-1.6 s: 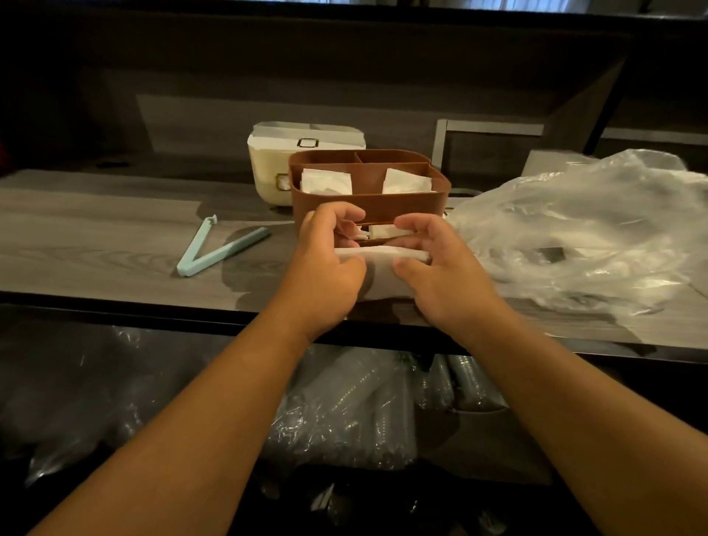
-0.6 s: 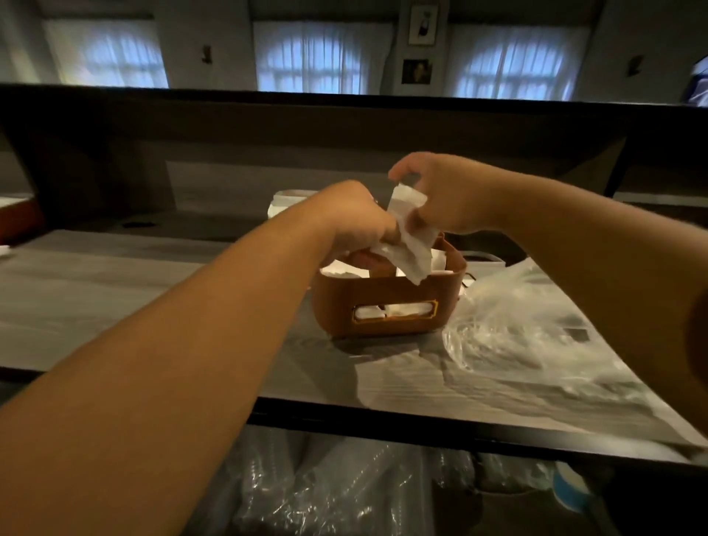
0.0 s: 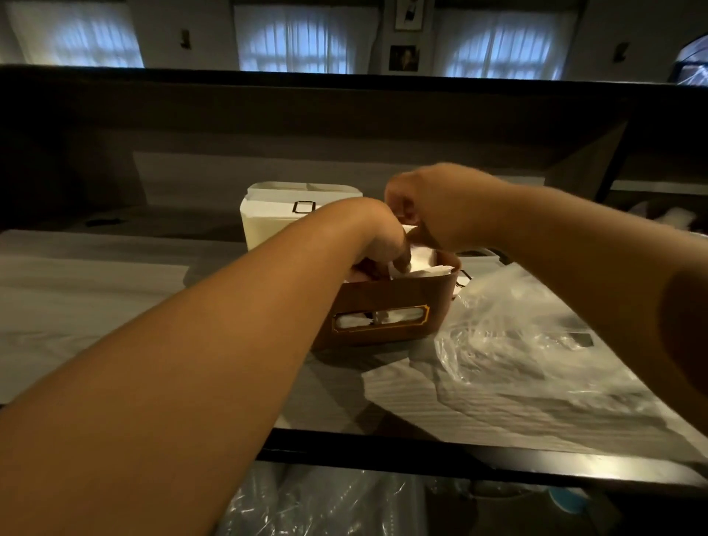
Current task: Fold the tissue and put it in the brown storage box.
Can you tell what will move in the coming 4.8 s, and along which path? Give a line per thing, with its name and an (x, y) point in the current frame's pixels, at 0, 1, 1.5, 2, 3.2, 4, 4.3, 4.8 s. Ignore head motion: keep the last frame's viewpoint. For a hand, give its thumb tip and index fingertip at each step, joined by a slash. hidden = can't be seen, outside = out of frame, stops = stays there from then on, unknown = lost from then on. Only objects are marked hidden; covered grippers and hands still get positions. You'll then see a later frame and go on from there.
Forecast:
white folded tissue stack: hidden hidden hidden (574, 296) (558, 312) (455, 354) (377, 375) (369, 380)
clear plastic bag: (531, 337) (605, 295) (592, 295) (587, 298) (586, 301) (601, 316) stops
left hand: (405, 267)/(394, 267) (583, 342)/(600, 325) (599, 356)/(567, 300) (607, 316)/(537, 271) (531, 314)/(516, 266) (443, 332)/(434, 293) (356, 365)/(343, 329) (358, 376)/(333, 305)
right hand: (402, 242)/(387, 215) (666, 316)/(619, 293) (612, 337)/(619, 330) (573, 297)/(555, 276) (562, 321)/(556, 306) (433, 344)/(418, 321) (388, 385)/(386, 325) (380, 364)/(388, 297)

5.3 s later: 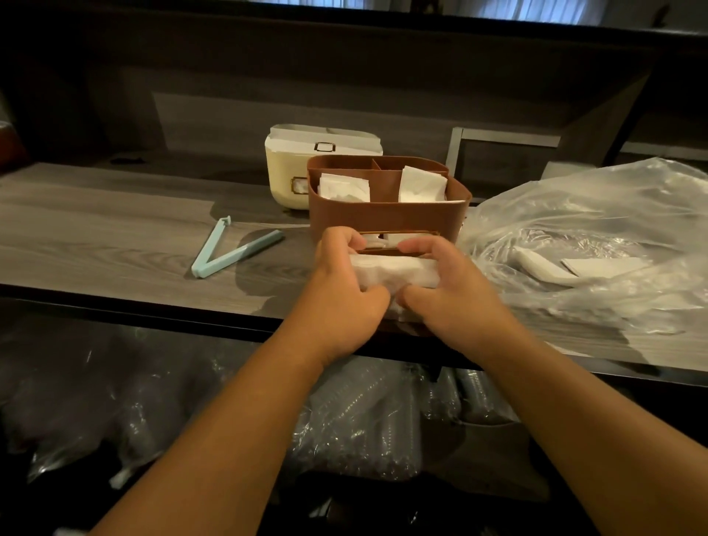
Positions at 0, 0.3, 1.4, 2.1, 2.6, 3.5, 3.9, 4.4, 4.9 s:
white folded tissue stack: (394, 279) (394, 175) (342, 193) (360, 186) stops
white folded tissue stack: (543, 266) (543, 266) (543, 266) (543, 266) (549, 265) (560, 261) (591, 219) (456, 270) (450, 233)
clear plastic bag: (592, 245) (592, 245) (592, 245) (592, 245) (592, 245) (596, 241) (629, 247) stops
left hand: (382, 285)/(367, 238) (370, 166)/(356, 139) (340, 192)/(343, 187) (348, 155)/(350, 158) (547, 240)/(565, 236) (542, 280)/(551, 237) (579, 213)/(580, 185) (439, 270)/(443, 223) (441, 239)/(443, 210)
right hand: (394, 290)/(398, 240) (402, 171)/(415, 113) (342, 194)/(332, 189) (386, 148)/(374, 151) (578, 243)/(554, 250) (572, 269)/(551, 255) (588, 224)/(595, 204) (464, 257)/(463, 228) (455, 235)/(470, 183)

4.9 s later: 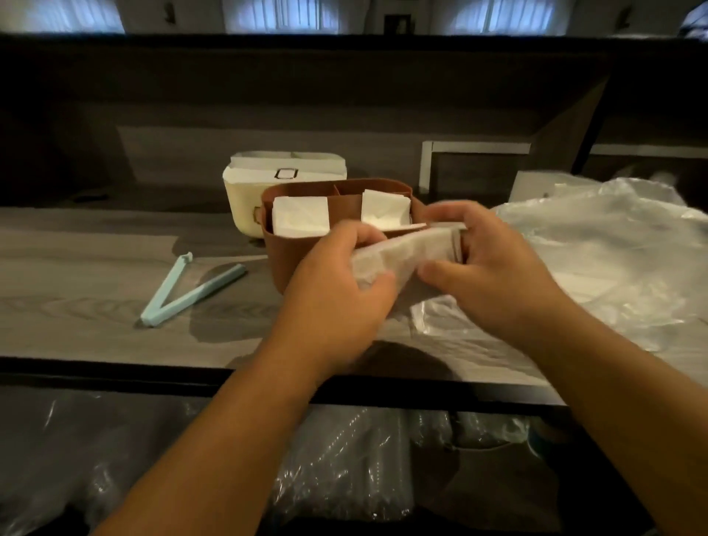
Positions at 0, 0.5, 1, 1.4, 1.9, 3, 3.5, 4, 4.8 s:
white folded tissue stack: (405, 261) (397, 193) (382, 223) (388, 206) stops
white folded tissue stack: (573, 284) (573, 284) (573, 284) (573, 284) (573, 284) (580, 263) (550, 249) (382, 292) (360, 322)
clear plastic bag: (597, 260) (597, 260) (597, 260) (597, 260) (597, 260) (595, 262) (573, 274) stops
left hand: (395, 268)/(393, 239) (387, 185)/(378, 189) (371, 209)/(370, 210) (394, 177)/(398, 181) (561, 293)/(587, 254) (575, 311)/(545, 237) (543, 240)/(530, 231) (363, 291)/(360, 260) (334, 328)/(334, 300)
right hand: (412, 261)/(424, 205) (387, 174)/(363, 155) (387, 216)/(383, 214) (407, 173)/(398, 170) (606, 277)/(579, 268) (575, 276)/(565, 260) (541, 211)/(516, 238) (400, 279)/(397, 267) (358, 320)/(353, 311)

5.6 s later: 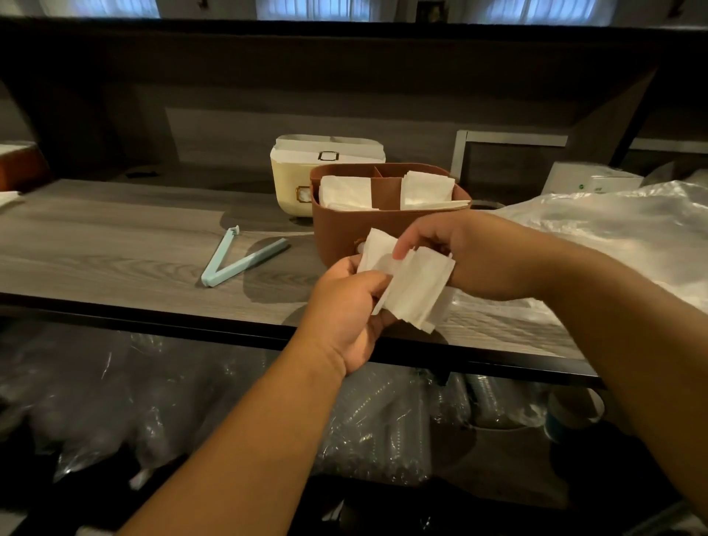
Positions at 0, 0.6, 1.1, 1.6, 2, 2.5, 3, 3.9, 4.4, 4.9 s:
white folded tissue stack: (407, 282) (393, 261) (385, 276) (394, 281) (443, 141) (434, 198) (428, 204) (432, 205) (432, 205) hidden
white box lid with gold buckle: (481, 219) (481, 219) (481, 219) (481, 219) (481, 219) (481, 219) (481, 219) (486, 222) (524, 137) (394, 165)
left hand: (393, 279)/(395, 259) (397, 266)/(380, 240) (362, 252)/(361, 224) (364, 280)/(362, 244) (433, 137)/(422, 131) (422, 188)/(409, 186) (421, 192)/(419, 190) (488, 262)/(488, 227) (590, 162)/(595, 144) (407, 200)/(428, 168)
right hand: (422, 284)/(388, 257) (402, 257)/(407, 248) (400, 271)/(401, 234) (400, 281)/(409, 246) (433, 133)/(429, 81) (420, 182)/(408, 151) (470, 190)/(465, 184) (504, 227)/(493, 210) (569, 129)/(560, 130) (426, 162)/(420, 152)

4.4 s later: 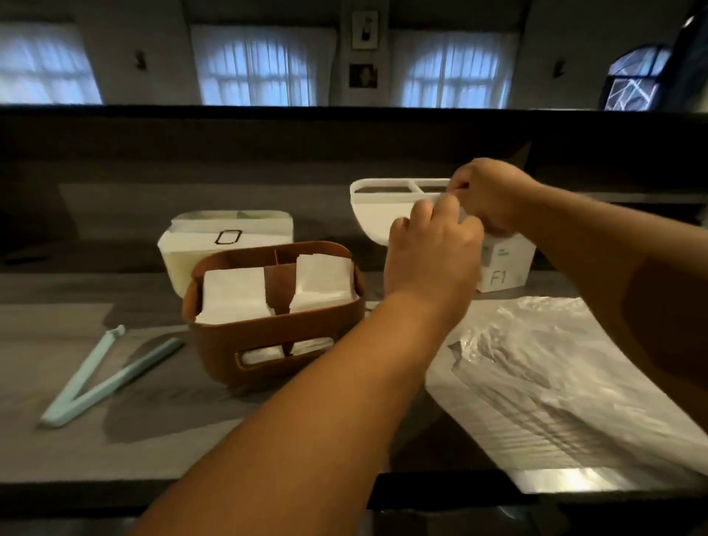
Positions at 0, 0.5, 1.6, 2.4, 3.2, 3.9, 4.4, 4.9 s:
white box lid with gold buckle: (415, 212) (267, 254) (269, 282) (274, 286) stops
left hand: (470, 245)/(473, 225) (280, 304)/(303, 265) (248, 274)/(252, 253) (251, 277)/(271, 259) (269, 266)/(274, 237) (222, 251)/(218, 264) (205, 252)/(211, 251) (216, 258)/(213, 251)
right hand: (458, 200)/(451, 200) (322, 241)/(317, 229) (317, 252)/(306, 256) (314, 254)/(302, 256) (287, 264)/(293, 276) (315, 259)/(325, 243) (323, 261)/(329, 254) (300, 260)/(320, 254)

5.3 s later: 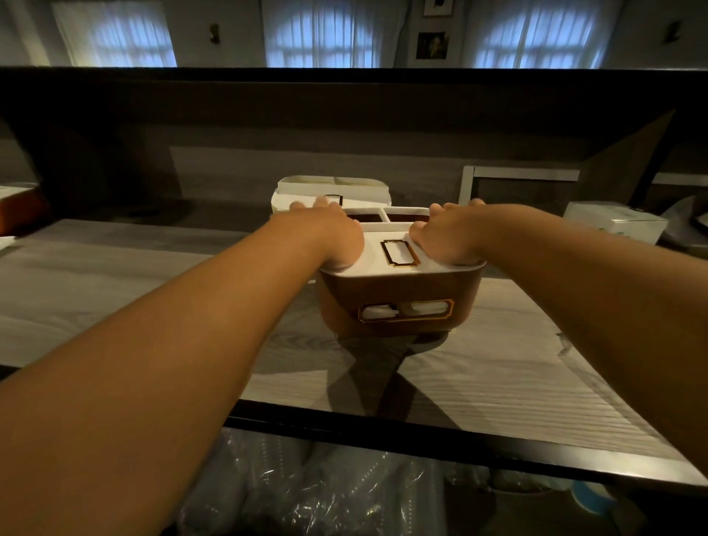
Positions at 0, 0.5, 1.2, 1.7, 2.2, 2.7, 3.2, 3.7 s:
white box lid with gold buckle: (398, 248) (397, 250) (396, 246) (410, 244) (458, 219) (458, 207) (458, 202) (460, 199)
brown storage box: (400, 293) (400, 293) (399, 293) (412, 287) (458, 255) (457, 238) (458, 232) (459, 230)
cream storage box: (330, 197) (330, 197) (330, 197) (330, 197) (330, 197) (341, 210) (348, 217) (344, 217)
left hand: (347, 224)/(343, 203) (386, 229)/(390, 205) (336, 206)/(318, 184) (361, 224)/(355, 217) (426, 194)/(425, 206) (376, 214)/(371, 193) (359, 204)/(369, 204) (270, 248)/(238, 225)
right hand: (407, 231)/(426, 225) (409, 237)/(398, 225) (422, 210)/(418, 198) (430, 235)/(426, 234) (480, 213)/(472, 210) (483, 201)/(476, 203) (488, 197)/(486, 200) (295, 290)/(275, 262)

